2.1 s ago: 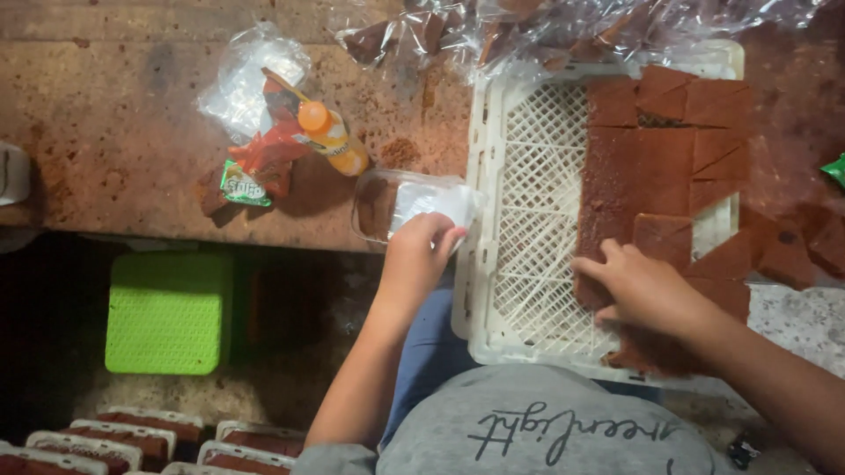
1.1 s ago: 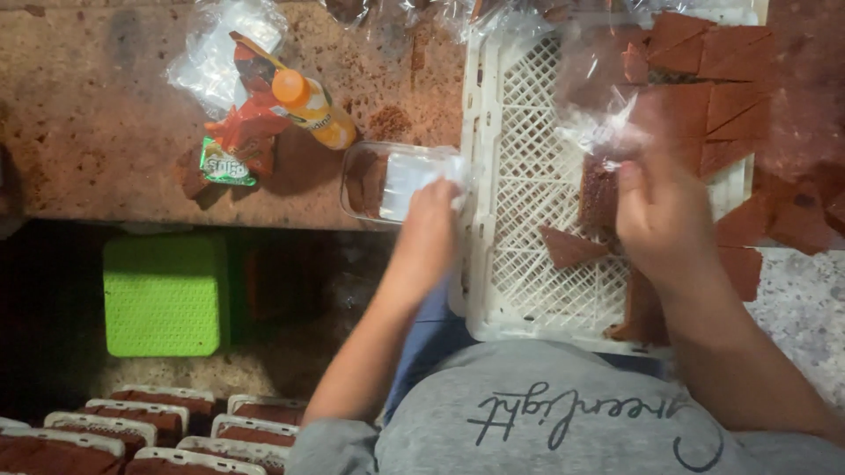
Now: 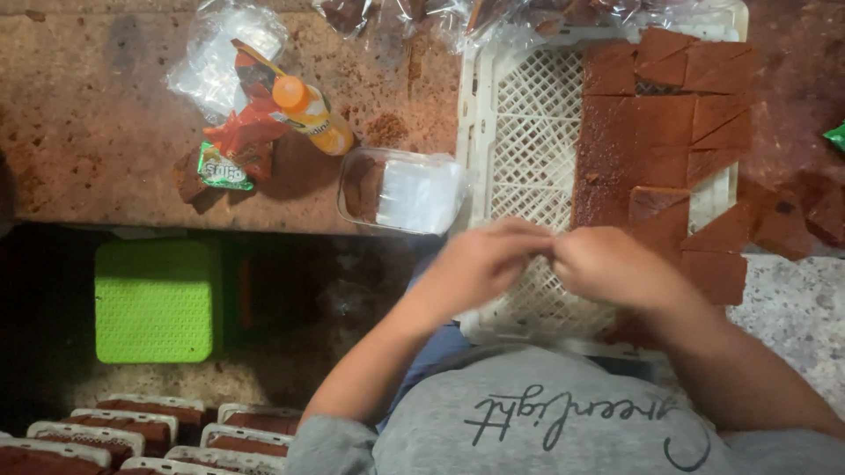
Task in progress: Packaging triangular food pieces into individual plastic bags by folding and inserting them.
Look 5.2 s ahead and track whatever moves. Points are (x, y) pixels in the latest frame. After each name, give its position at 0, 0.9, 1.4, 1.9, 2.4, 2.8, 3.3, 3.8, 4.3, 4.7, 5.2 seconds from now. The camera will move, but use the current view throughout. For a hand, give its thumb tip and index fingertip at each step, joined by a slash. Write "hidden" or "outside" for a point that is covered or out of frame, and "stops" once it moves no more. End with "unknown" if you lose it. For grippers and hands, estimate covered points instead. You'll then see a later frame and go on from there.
brown triangular food piece: (601, 205) (562, 221) (589, 173) hidden hidden hidden hidden hidden hidden hidden hidden
brown triangular food piece: hidden (572, 259) (572, 259) (566, 231) (525, 191) (526, 189) hidden hidden hidden hidden hidden
brown triangular food piece: hidden hidden hidden hidden (603, 168) (603, 168) (598, 170) (567, 200) (585, 145) hidden hidden
brown triangular food piece: hidden hidden hidden hidden hidden hidden hidden (550, 243) (550, 243) (540, 271) hidden
small clear plastic bag: hidden (476, 192) (573, 157) hidden hidden hidden hidden hidden hidden hidden hidden
small clear plastic bag: hidden hidden hidden (458, 185) (476, 170) (533, 193) hidden hidden hidden hidden hidden
small clear plastic bag: hidden hidden hidden hidden hidden hidden (440, 195) (476, 191) (580, 142) hidden hidden
left hand: (513, 257)/(545, 227) (482, 236)/(496, 209) (467, 226)/(484, 209) (466, 222)/(481, 199) (476, 218)/(485, 157) (536, 248)/(572, 220) (449, 207)/(443, 208) (478, 227)/(492, 204) (456, 227)/(464, 206) (442, 222)/(447, 213) (501, 239)/(533, 209)
right hand: (565, 261)/(536, 251) (573, 237)/(574, 207) (600, 212)/(583, 153) (567, 257)/(565, 206) (566, 221)/(551, 190) (559, 229)/(534, 212) (602, 189)/(589, 158) (567, 231)/(578, 214) (598, 201)/(580, 160) (530, 296)/(515, 247) (533, 226)/(521, 224)

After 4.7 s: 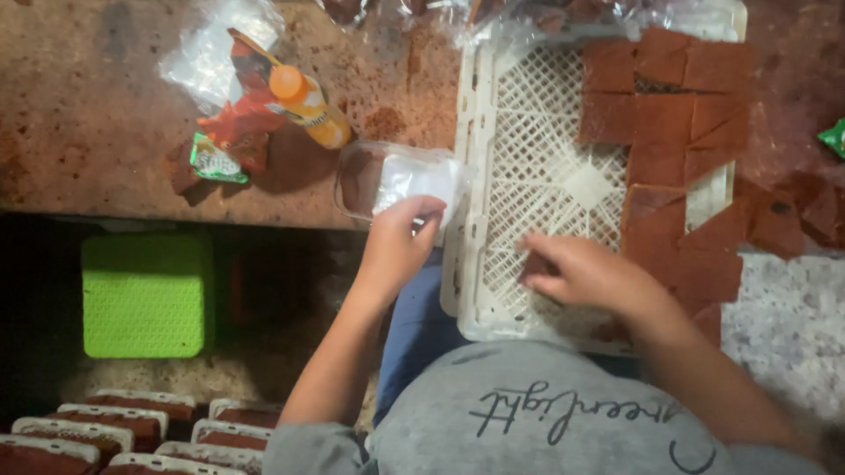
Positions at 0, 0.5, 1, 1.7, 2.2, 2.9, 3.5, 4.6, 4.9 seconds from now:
brown triangular food piece: (603, 123) (603, 123) (595, 127) (528, 196) (548, 172) hidden hidden hidden hidden
brown triangular food piece: hidden hidden hidden (598, 199) (577, 189) (550, 176) (563, 8) hidden hidden
brown triangular food piece: hidden hidden (606, 53) (606, 53) (606, 53) (606, 53) hidden (518, 181) hidden
small clear plastic bag: hidden hidden (433, 190) (514, 182) (542, 179) hidden hidden hidden hidden
small clear plastic bag: hidden hidden hidden hidden hidden (456, 172) (560, 4) hidden hidden
small clear plastic bag: hidden hidden hidden hidden hidden hidden (444, 173) (516, 182) hidden
left hand: (439, 214)/(444, 205) (500, 231)/(533, 201) (442, 211)/(445, 208) (505, 211)/(524, 165) (540, 254)/(572, 228) (454, 215)/(468, 186) (450, 212)/(458, 195) (518, 239)/(553, 192) (425, 228)/(430, 222)
right hand: (528, 289)/(513, 240) (532, 219)/(519, 217) (585, 163)/(600, 149) (554, 228)/(540, 188) (570, 192)/(576, 168) (559, 196)/(556, 156) (589, 103)/(561, 48) (540, 218)/(537, 217) (620, 131)/(626, 66)

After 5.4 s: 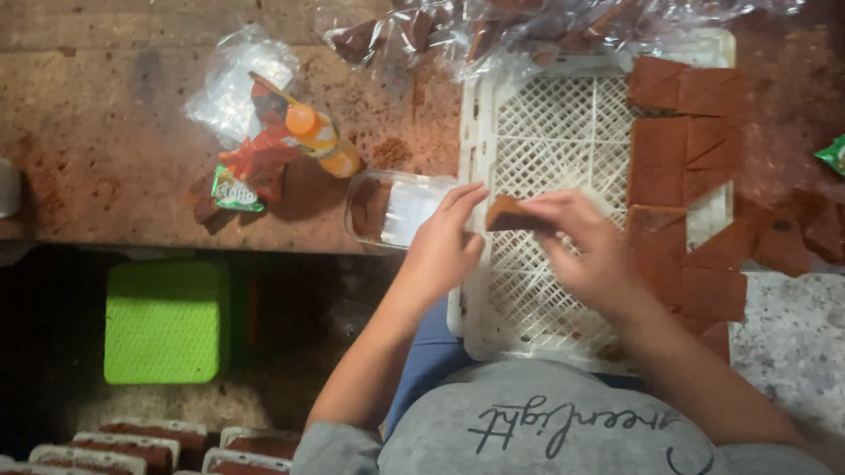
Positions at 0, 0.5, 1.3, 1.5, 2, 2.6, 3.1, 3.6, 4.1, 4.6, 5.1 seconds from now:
brown triangular food piece: (516, 215) (648, 82) hidden hidden hidden hidden hidden hidden hidden hidden hidden
brown triangular food piece: hidden hidden (586, 214) (514, 240) (554, 187) hidden hidden hidden hidden hidden hidden
brown triangular food piece: hidden hidden (506, 231) (506, 231) (506, 231) (526, 244) hidden hidden hidden hidden hidden
brown triangular food piece: hidden hidden (518, 268) (518, 268) (518, 268) (518, 268) (518, 268) (540, 242) hidden hidden hidden
brown triangular food piece: hidden hidden hidden hidden hidden (646, 187) (646, 187) (646, 187) (641, 185) (552, 234) hidden
small clear plastic bag: (475, 198) (647, 64) hidden hidden hidden hidden hidden hidden hidden hidden hidden
small clear plastic bag: hidden (441, 203) (460, 201) (504, 223) (553, 180) hidden hidden hidden hidden hidden hidden
left hand: (475, 236)/(486, 189) (447, 238)/(453, 215) (464, 237)/(477, 215) (500, 254)/(511, 205) (448, 241)/(445, 233) (512, 246)/(529, 208) (434, 245)/(430, 245) (507, 255)/(528, 235) (447, 234)/(437, 234) (498, 255)/(513, 215) (453, 233)/(453, 225)
right hand: (533, 230)/(520, 208) (678, 192)/(697, 130) (594, 213)/(614, 194) (520, 261)/(513, 231) (549, 184)/(552, 177) (539, 268)/(534, 243) (608, 220)/(602, 194) (525, 261)/(535, 233) (606, 222)/(627, 199) (577, 263)/(565, 230) (605, 208)/(592, 183)

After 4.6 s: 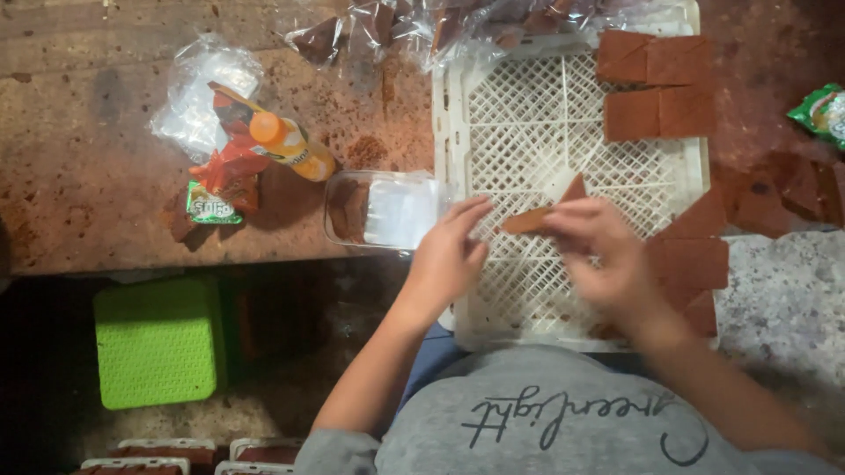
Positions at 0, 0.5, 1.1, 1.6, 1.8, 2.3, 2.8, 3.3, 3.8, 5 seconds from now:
brown triangular food piece: hidden (573, 237) (513, 213) (495, 224) (499, 233) (497, 242) hidden hidden hidden hidden
brown triangular food piece: (576, 190) (576, 190) (576, 190) (576, 190) (576, 190) (576, 190) (576, 190) (497, 244) hidden hidden
small clear plastic bag: hidden (420, 207) (474, 200) (477, 208) (480, 215) (483, 230) hidden hidden hidden hidden
left hand: (480, 247)/(491, 206) (435, 229)/(434, 221) (477, 243)/(490, 200) (481, 236)/(494, 188) (480, 236)/(497, 190) (484, 245)/(501, 202) (417, 249)/(421, 239) (471, 247)/(482, 212) (423, 237)/(424, 240) (483, 270)/(490, 238)
right hand: (560, 248)/(544, 217) (581, 190)/(566, 166) (555, 249)/(529, 215) (518, 262)/(498, 241) (528, 252)/(508, 242) (509, 256)/(495, 242) (657, 169)/(675, 138) (516, 260)/(526, 232) (726, 110)/(757, 118) (695, 253)/(724, 282)

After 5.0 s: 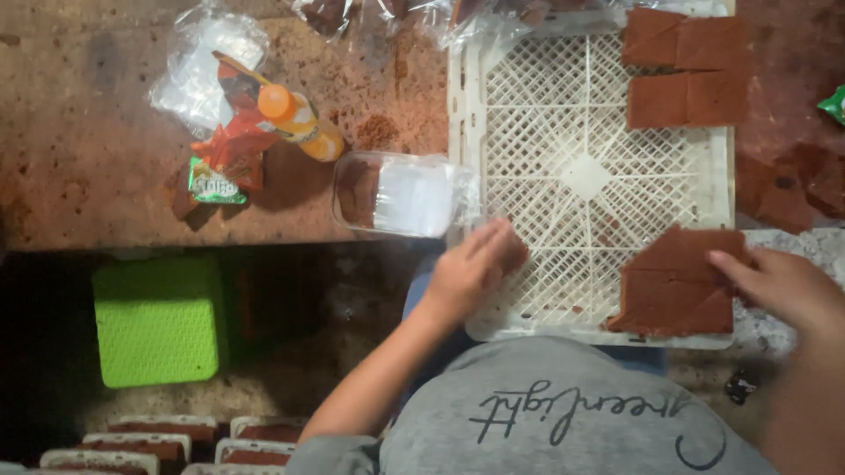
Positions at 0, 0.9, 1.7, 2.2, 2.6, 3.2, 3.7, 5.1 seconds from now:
brown triangular food piece: hidden hidden (581, 205) (538, 240) (484, 236) (534, 245) (503, 233) hidden
small clear plastic bag: hidden hidden (434, 209) hidden hidden hidden hidden (522, 151)
left hand: (494, 260)/(503, 228) (497, 239)/(507, 189) (440, 227)/(450, 221) (523, 257)/(543, 213) (456, 210)/(485, 183) (517, 227)/(549, 208) (541, 274)/(580, 254) (445, 231)/(447, 215)
right hand: (712, 248)/(739, 279) (538, 229)/(523, 201) (582, 214)/(561, 169) (510, 237)/(495, 232) (504, 253)/(491, 239) (513, 227)/(509, 220) (544, 285)/(527, 269) (593, 188)/(561, 171)

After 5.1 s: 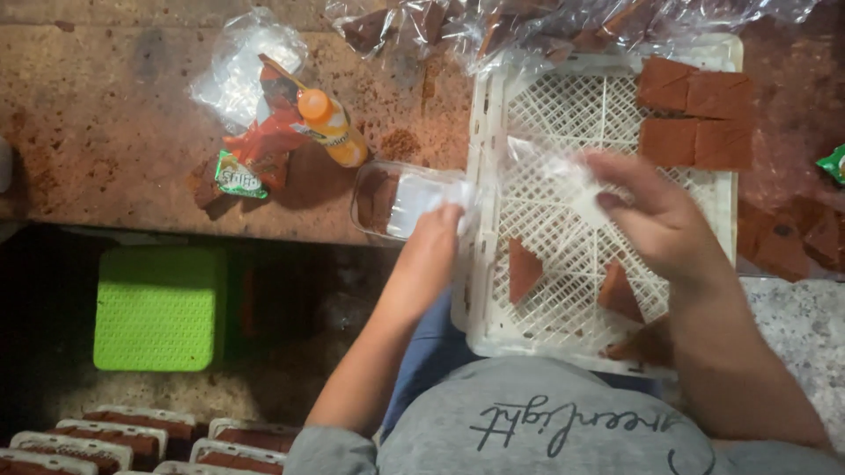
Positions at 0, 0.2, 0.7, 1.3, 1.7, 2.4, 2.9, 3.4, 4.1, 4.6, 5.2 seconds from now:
brown triangular food piece: (523, 270) (523, 270) (521, 236) hidden hidden hidden hidden hidden hidden hidden hidden
brown triangular food piece: (618, 292) (618, 292) (618, 292) (618, 292) (564, 251) (530, 211) (531, 259) hidden hidden hidden hidden
brown triangular food piece: hidden hidden (720, 341) (720, 341) (720, 341) (720, 341) (720, 341) (720, 341) (720, 341) (532, 238) (536, 85)
small clear plastic bag: hidden hidden hidden (455, 205) (488, 210) (514, 205) (523, 256) hidden hidden hidden hidden
small clear plastic bag: hidden hidden hidden hidden hidden hidden hidden hidden (430, 207) (470, 201) (536, 99)
left hand: (463, 242)/(466, 227) (459, 231)/(456, 227) (495, 237)/(512, 194) (461, 234)/(444, 238) (485, 251)/(501, 226) (511, 239)/(546, 197) (595, 306)/(641, 298) (287, 70)/(281, 30) (436, 221)/(435, 213) (463, 240)/(490, 216) (450, 237)/(454, 231)
right hand: (612, 212)/(584, 193) (537, 255)/(554, 245) (527, 258)/(528, 229) (619, 242)/(621, 193) (579, 280)/(569, 263) (583, 278)/(590, 249) (557, 280)/(564, 274) (744, 320)/(755, 347) (608, 245)/(606, 225) (555, 265)/(552, 248) (553, 223)/(534, 197)

